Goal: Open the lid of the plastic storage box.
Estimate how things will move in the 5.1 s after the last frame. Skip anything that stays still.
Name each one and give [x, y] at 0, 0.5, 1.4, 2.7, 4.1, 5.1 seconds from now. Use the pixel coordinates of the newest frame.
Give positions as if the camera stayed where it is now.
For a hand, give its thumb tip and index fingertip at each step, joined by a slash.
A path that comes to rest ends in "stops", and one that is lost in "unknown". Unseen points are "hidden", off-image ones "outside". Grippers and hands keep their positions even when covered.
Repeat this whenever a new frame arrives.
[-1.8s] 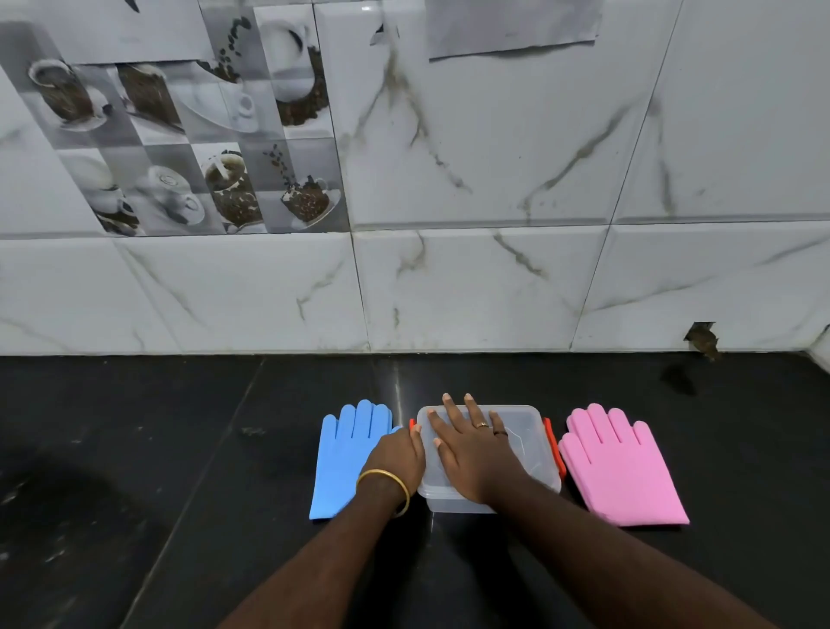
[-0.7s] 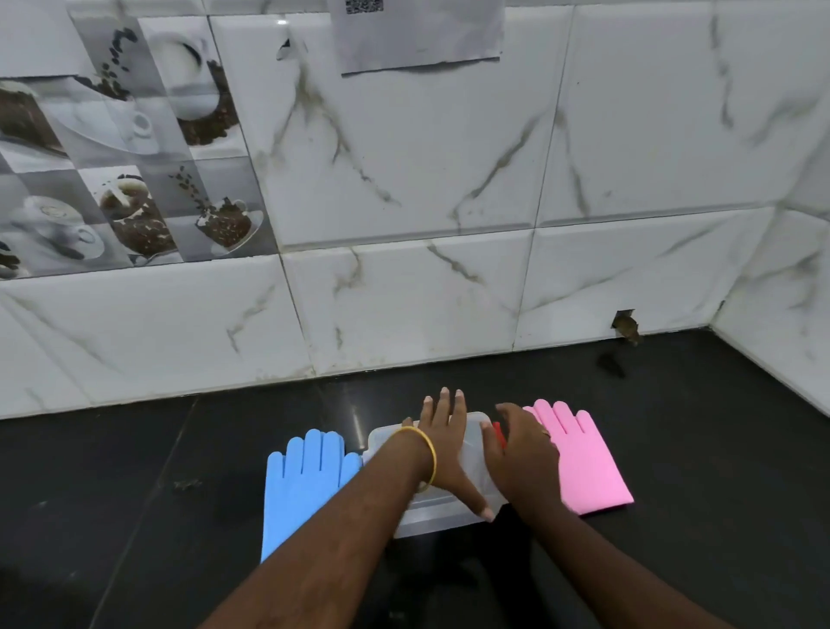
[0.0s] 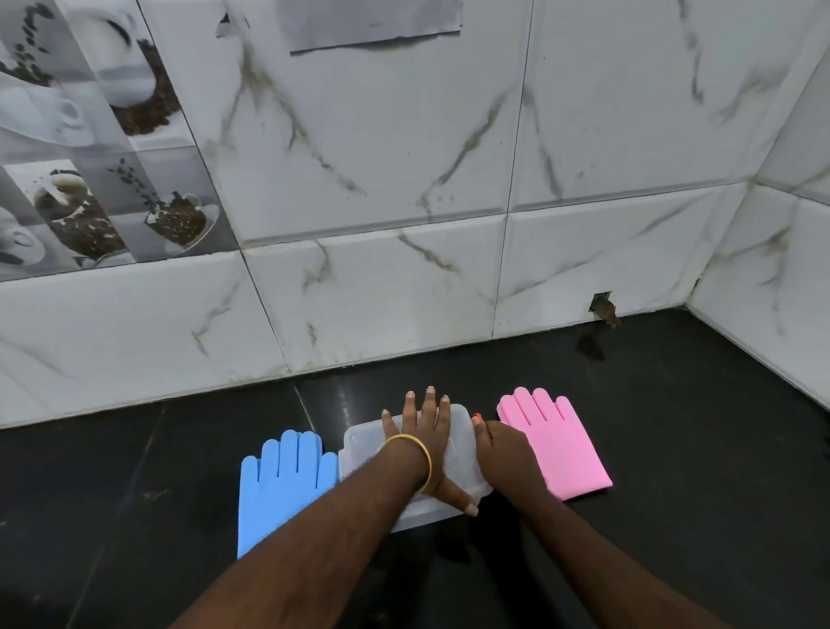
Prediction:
clear plastic lid: [414, 458] [414, 458] [414, 458] [408, 455] [411, 359] [412, 402]
left hand: [468, 508]/[445, 398] [469, 508]/[446, 399] [333, 488]/[351, 484] [351, 491]/[350, 487] [341, 373]/[349, 376] [358, 393]/[352, 415]
right hand: [473, 432]/[474, 422] [468, 459]/[473, 466] [364, 539]/[325, 449] [364, 516]/[334, 435] [472, 337]/[467, 322] [469, 393]/[469, 395]

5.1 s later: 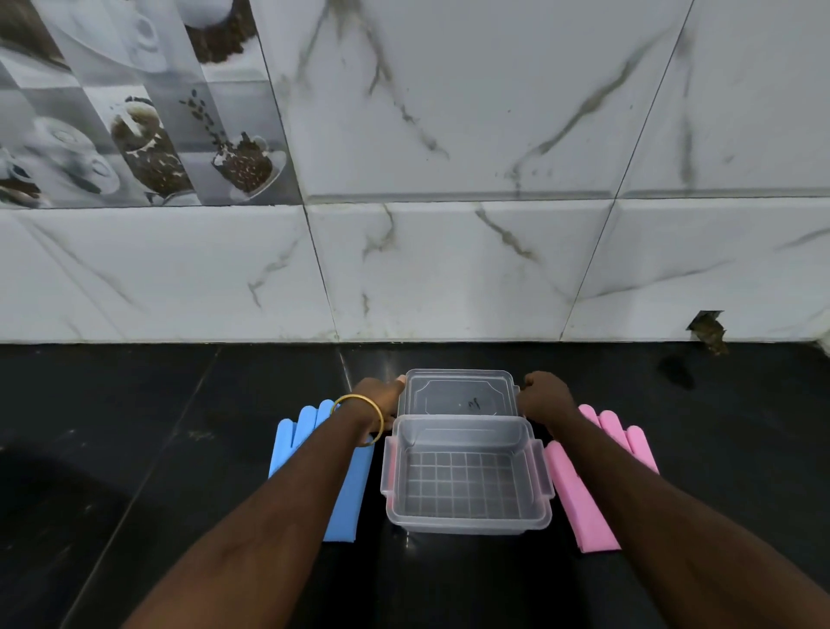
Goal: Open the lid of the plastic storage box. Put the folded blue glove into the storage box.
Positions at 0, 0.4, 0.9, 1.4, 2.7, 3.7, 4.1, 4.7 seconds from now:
blue rubber glove: [324, 469] [324, 469] [322, 473] [315, 478] [423, 358] [462, 456] stops
left hand: [403, 376]/[394, 399] [368, 372]/[353, 394] [297, 493]/[262, 480] [296, 479]/[298, 472] [439, 417]/[505, 412] [380, 411]/[447, 418] [392, 412]/[459, 423] [429, 427]/[474, 445]
right hand: [525, 400]/[525, 403] [450, 382]/[470, 348] [326, 423]/[348, 369] [287, 456]/[323, 407] [442, 351]/[439, 347] [499, 449]/[527, 416] [493, 465]/[508, 419] [490, 488]/[482, 447]

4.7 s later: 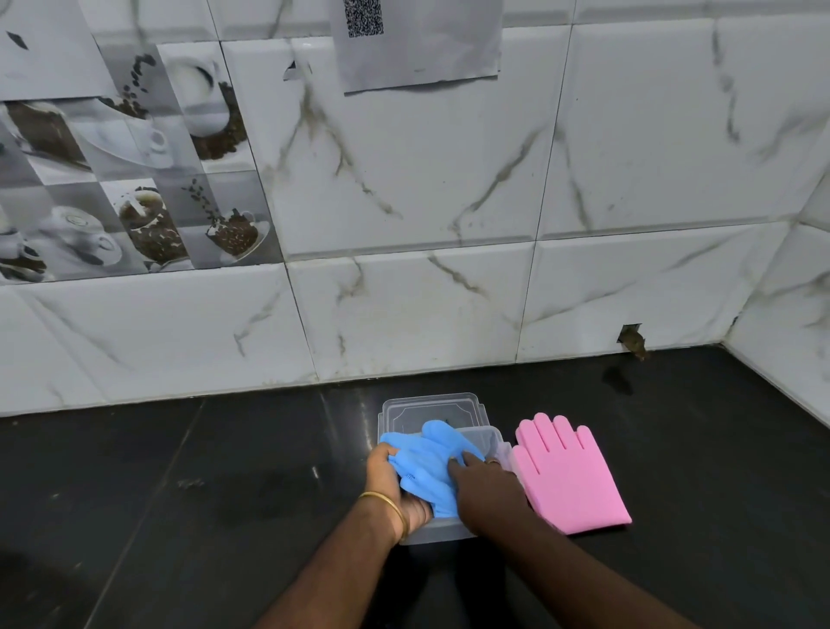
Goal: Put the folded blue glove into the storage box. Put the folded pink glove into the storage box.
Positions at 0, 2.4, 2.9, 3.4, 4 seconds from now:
blue rubber glove: [432, 467] hidden [449, 494] [446, 512] [446, 512]

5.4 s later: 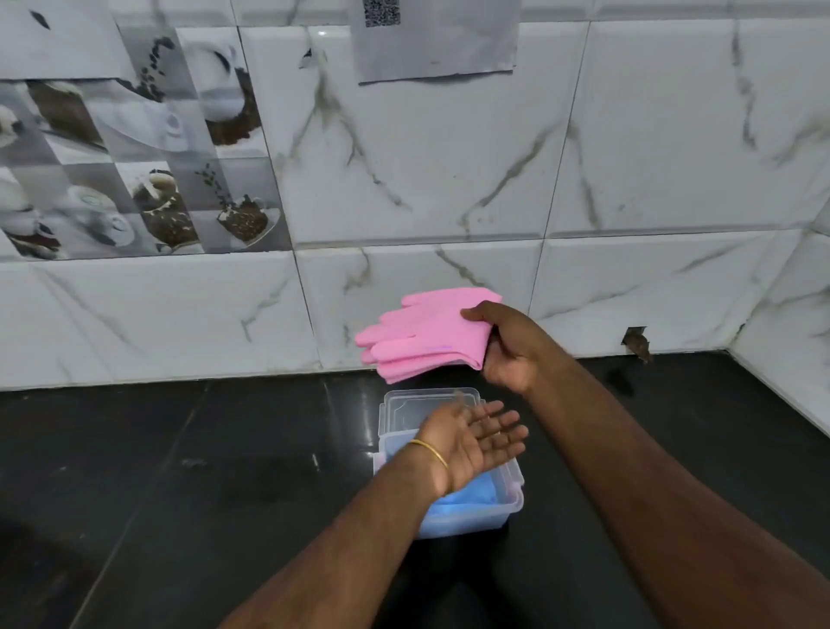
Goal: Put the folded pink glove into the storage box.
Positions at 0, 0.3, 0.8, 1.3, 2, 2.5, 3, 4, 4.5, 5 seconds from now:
pink rubber glove: [432, 335] [423, 404] [449, 457] [442, 458] [441, 469] [446, 474] [450, 480] [448, 476] [438, 476] [434, 479]
left hand: [470, 396]/[507, 412] [342, 376]/[403, 382] [414, 438]/[442, 439] [422, 454]/[440, 449] [432, 479]/[439, 477] [433, 470]/[444, 437] [425, 515]/[447, 446] [419, 485]/[423, 461] [411, 476]/[412, 467] [416, 479]/[413, 474]
right hand: [461, 321]/[451, 312] [459, 393]/[447, 388] [481, 446]/[489, 427] [464, 466]/[460, 439] [464, 470]/[461, 449] [473, 454]/[457, 440] [480, 468]/[455, 441] [465, 497]/[452, 455] [461, 490]/[435, 465] [435, 498]/[430, 471]

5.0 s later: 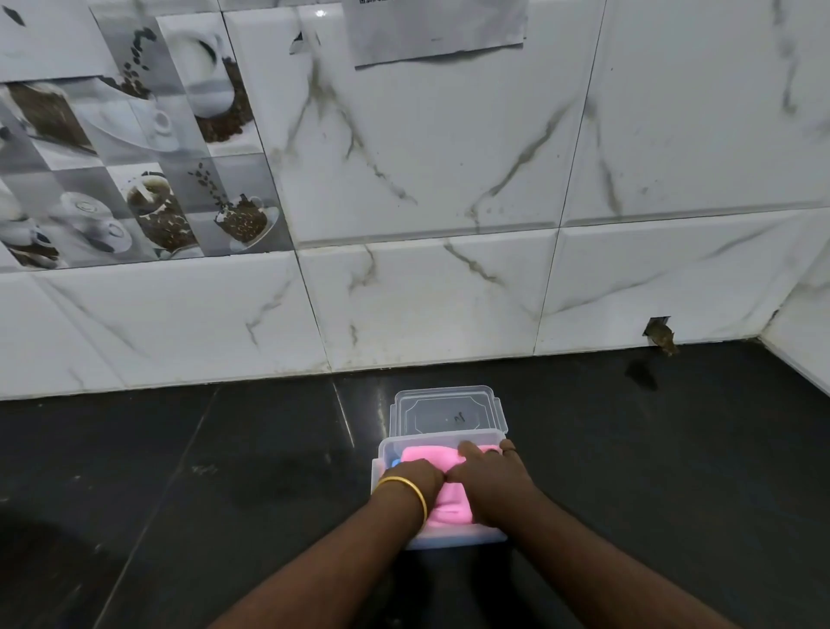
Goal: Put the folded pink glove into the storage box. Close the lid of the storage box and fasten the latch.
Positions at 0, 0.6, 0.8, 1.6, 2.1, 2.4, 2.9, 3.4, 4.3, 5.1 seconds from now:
clear plastic lid: [447, 412] [447, 412] [447, 412] [445, 410] [446, 365] [439, 346] [449, 432] [448, 478] [422, 453] [427, 446]
left hand: [430, 486]/[427, 480] [431, 519]/[431, 464] [430, 519]/[435, 456] [398, 412]/[387, 431] [394, 340]/[402, 368] [358, 326]/[378, 350] [385, 455]/[379, 437] [387, 489]/[379, 486] [417, 443]/[389, 405] [378, 446]/[347, 427]
right hand: [450, 505]/[445, 476] [466, 515]/[447, 452] [461, 515]/[444, 451] [487, 417]/[499, 424] [491, 376]/[490, 371] [514, 361]/[506, 341] [509, 420]/[521, 412] [507, 467]/[518, 457] [426, 434]/[435, 395] [411, 427]/[413, 393]

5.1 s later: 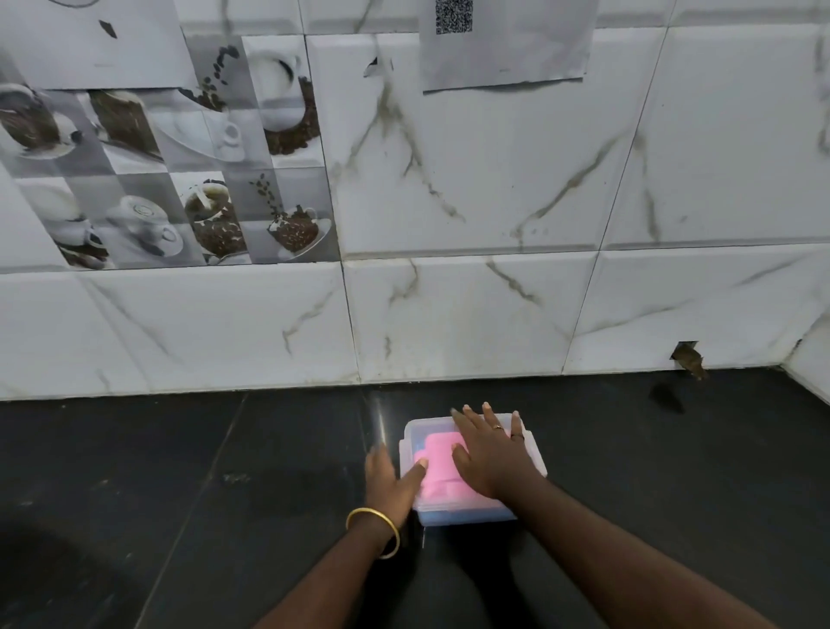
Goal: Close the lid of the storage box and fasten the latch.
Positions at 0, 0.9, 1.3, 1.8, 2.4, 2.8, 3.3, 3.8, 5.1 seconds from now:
clear plastic lid: [472, 459] [472, 459] [472, 459] [472, 459] [472, 459] [472, 459] [470, 461] [464, 442] [455, 379]
clear plastic storage box with red latches: [472, 472] [472, 472] [472, 472] [472, 472] [472, 472] [472, 472] [480, 474] [471, 450] [460, 384]
blue rubber glove: [467, 516] [467, 516] [467, 516] [467, 516] [467, 516] [467, 516] [474, 514] [465, 496] [455, 426]
pink rubber glove: [463, 467] [463, 467] [463, 467] [463, 467] [463, 467] [463, 467] [469, 467] [462, 449] [454, 386]
left hand: [422, 460]/[387, 440] [418, 459]/[408, 456] [416, 456]/[396, 419] [506, 499]/[489, 416] [502, 497]/[487, 413] [502, 496]/[485, 417] [460, 510]/[429, 465] [457, 490]/[427, 453] [446, 411]/[420, 382]
right hand: [455, 442]/[454, 408] [436, 447]/[432, 412] [436, 447]/[432, 412] [527, 437]/[512, 467] [519, 449]/[518, 451] [523, 442]/[523, 450] [501, 490]/[526, 451] [492, 471]/[517, 449] [477, 402]/[496, 386]

